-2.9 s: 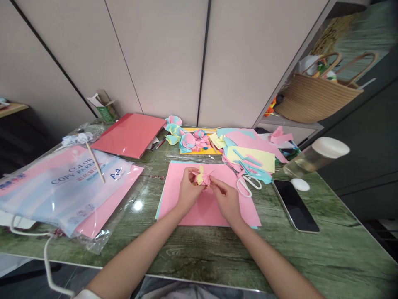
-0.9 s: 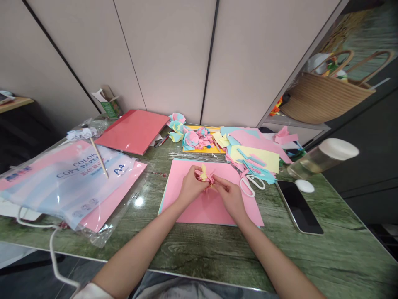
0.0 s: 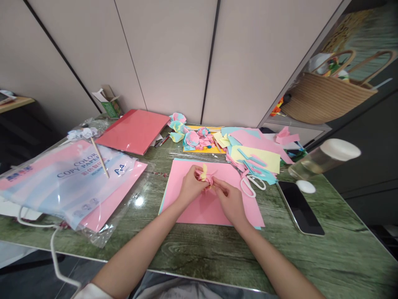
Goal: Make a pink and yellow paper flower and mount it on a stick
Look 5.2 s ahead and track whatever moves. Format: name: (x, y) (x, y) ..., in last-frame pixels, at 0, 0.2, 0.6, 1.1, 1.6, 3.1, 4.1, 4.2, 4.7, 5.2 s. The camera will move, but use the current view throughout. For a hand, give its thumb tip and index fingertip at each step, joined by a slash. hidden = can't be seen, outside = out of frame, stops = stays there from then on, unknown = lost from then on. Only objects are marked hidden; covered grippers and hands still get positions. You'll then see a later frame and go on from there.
right hand: (216, 187)/(212, 177) (215, 188)/(212, 177) (216, 187)/(213, 175) (215, 189)/(212, 175) (217, 186)/(215, 182) (216, 189)/(215, 192) (218, 188)/(220, 195) (218, 188)/(219, 196) (215, 189)/(216, 196) (224, 183)/(222, 182)

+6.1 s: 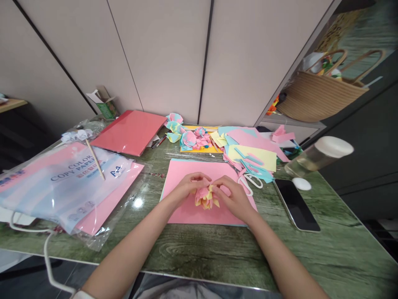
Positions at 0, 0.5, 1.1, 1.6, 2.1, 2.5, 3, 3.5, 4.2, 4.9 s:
pink and yellow paper flower: (206, 196) (208, 192) (211, 188) (210, 188) (210, 189) (211, 189) (209, 190) (208, 188) (207, 187) (212, 196)
right hand: (216, 187)/(214, 189) (219, 184)/(217, 180) (216, 188)/(213, 185) (218, 189)/(213, 188) (217, 190)/(213, 194) (215, 189)/(211, 187) (213, 189)/(208, 188) (212, 188)/(207, 187) (215, 192)/(211, 183) (216, 186)/(216, 188)

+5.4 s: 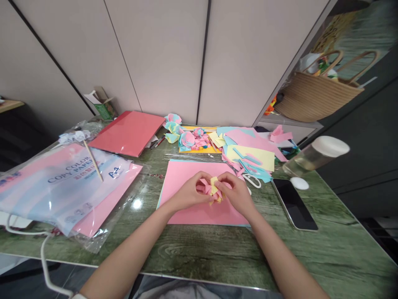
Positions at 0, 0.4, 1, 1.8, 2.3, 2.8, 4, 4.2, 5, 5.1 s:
pink and yellow paper flower: (213, 190) (212, 194) (213, 182) (206, 182) (207, 182) (208, 182) (203, 183) stops
left hand: (216, 200)/(214, 183) (210, 196)/(212, 185) (209, 186)/(199, 167) (206, 187)/(202, 168) (206, 186)/(200, 169) (208, 185)/(198, 163) (207, 188)/(194, 165) (206, 188)/(194, 164) (209, 191)/(194, 165) (209, 191)/(194, 165)

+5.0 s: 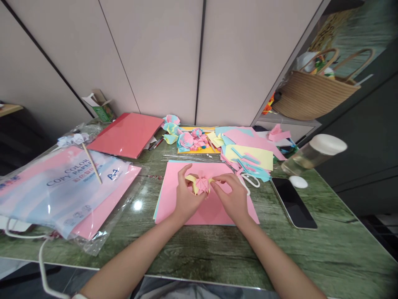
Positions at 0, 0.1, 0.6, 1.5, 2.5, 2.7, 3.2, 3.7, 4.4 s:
left hand: (207, 191)/(192, 166) (207, 191)/(192, 166) (206, 190)/(191, 165) (204, 189)/(192, 164) (204, 189)/(201, 167) (204, 188)/(201, 167) (204, 188)/(201, 166) (202, 188)/(198, 166) (198, 187)/(194, 164)
right hand: (215, 183)/(214, 181) (215, 183)/(214, 181) (215, 184)/(212, 181) (215, 183)/(213, 181) (217, 184)/(215, 189) (217, 184)/(215, 188) (217, 183)/(215, 188) (216, 183)/(213, 183) (217, 183)/(215, 182)

